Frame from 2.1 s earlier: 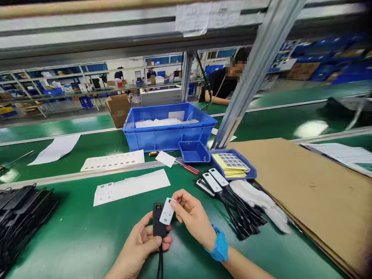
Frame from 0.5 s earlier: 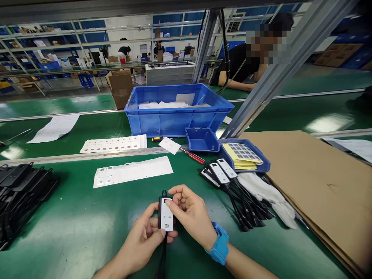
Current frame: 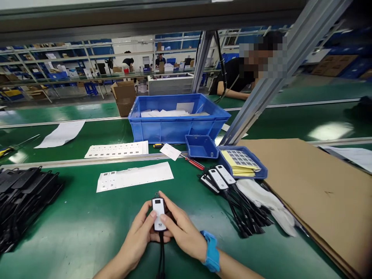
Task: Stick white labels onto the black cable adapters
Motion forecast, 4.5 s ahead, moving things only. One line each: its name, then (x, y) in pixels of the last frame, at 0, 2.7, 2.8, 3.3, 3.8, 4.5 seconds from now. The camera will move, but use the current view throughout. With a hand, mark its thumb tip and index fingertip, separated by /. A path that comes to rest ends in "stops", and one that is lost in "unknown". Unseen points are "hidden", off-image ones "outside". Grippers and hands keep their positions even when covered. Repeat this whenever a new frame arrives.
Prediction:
black cable adapter: hidden (69, 183) (107, 189) (159, 213) (164, 219) (166, 219)
white label: (102, 182) hidden (164, 206) (166, 207) (165, 215) (167, 215)
left hand: (157, 209)/(160, 202) (75, 181)/(73, 186) (108, 184)/(108, 189) (163, 224)/(159, 201) (168, 228)/(164, 205) (169, 226)/(167, 206)

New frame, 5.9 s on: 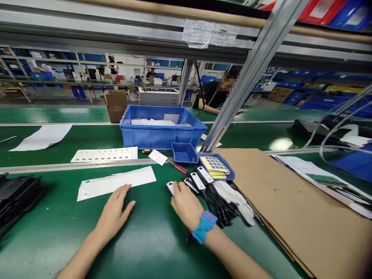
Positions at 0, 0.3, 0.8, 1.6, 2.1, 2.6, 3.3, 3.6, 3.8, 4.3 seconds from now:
black cable adapter: (176, 195) (188, 195) (188, 195) (188, 195) (188, 195) (188, 195) (188, 195) (188, 195) (188, 195) hidden
white label: (172, 188) (187, 194) (187, 194) (187, 194) (187, 194) (187, 194) (187, 194) (187, 194) (187, 194) hidden
white label: (85, 190) (85, 190) (85, 190) (85, 190) (85, 190) (88, 197) (93, 188) (94, 204) (91, 211) (111, 201)
white label backing strip: (117, 182) (117, 182) (117, 182) (117, 182) (117, 182) (123, 190) (126, 205) (132, 206) (131, 208) (105, 209)
left hand: (135, 202)/(133, 187) (135, 208)/(130, 191) (136, 211)/(133, 192) (135, 214)/(133, 194) (135, 213)/(133, 193) (136, 213)/(133, 192) (99, 190)/(103, 186) (97, 191)/(98, 200) (100, 194)/(97, 205) (80, 189)/(85, 193)
right hand: (177, 196)/(172, 183) (155, 189)/(148, 182) (91, 195)/(93, 188) (90, 199)/(94, 188) (91, 200)/(94, 190) (93, 192)/(94, 189) (104, 180)/(103, 181) (102, 194)/(103, 188) (99, 200)/(97, 197) (106, 190)/(111, 162)

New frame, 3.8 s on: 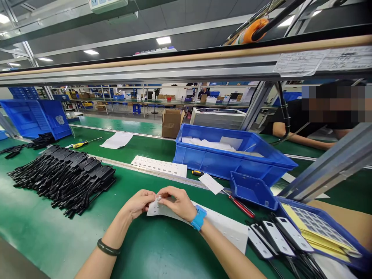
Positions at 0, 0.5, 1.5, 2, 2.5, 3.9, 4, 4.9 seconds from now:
black cable adapter: hidden hidden (155, 187) (202, 233) (211, 246) (213, 246) (213, 246) (199, 236)
white label: (155, 206) (175, 205) (223, 201) (228, 218) (219, 234) (219, 236) (219, 235) (204, 227)
white label backing strip: (199, 221) (173, 209) hidden hidden hidden hidden hidden hidden
left hand: (161, 194)/(155, 203) (147, 184)/(149, 189) (163, 187)/(157, 186) (210, 242)/(202, 221) (218, 259)/(210, 234) (218, 254)/(211, 237) (217, 254)/(211, 237) (202, 228)/(200, 222)
right hand: (160, 199)/(159, 196) (166, 192)/(171, 169) (234, 192)/(229, 194) (235, 213)/(230, 215) (213, 223)/(211, 227) (214, 227)/(213, 225) (214, 227)/(214, 219) (204, 231)/(197, 213)

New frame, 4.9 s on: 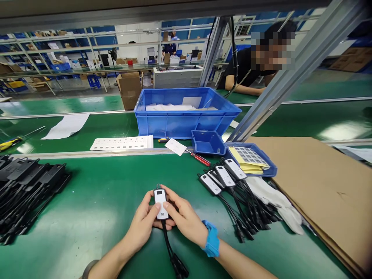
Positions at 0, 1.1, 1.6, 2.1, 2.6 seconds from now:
sheet of white labels: (122, 143) (122, 143) (118, 144) (113, 137) (106, 153)
left hand: (162, 201)/(162, 193) (122, 157)/(127, 153) (122, 147)/(121, 138) (109, 128)/(106, 130) (88, 168)/(73, 155)
right hand: (165, 203)/(159, 187) (146, 150)/(143, 150) (138, 147)/(137, 138) (134, 151)/(131, 148) (125, 158)/(119, 160)

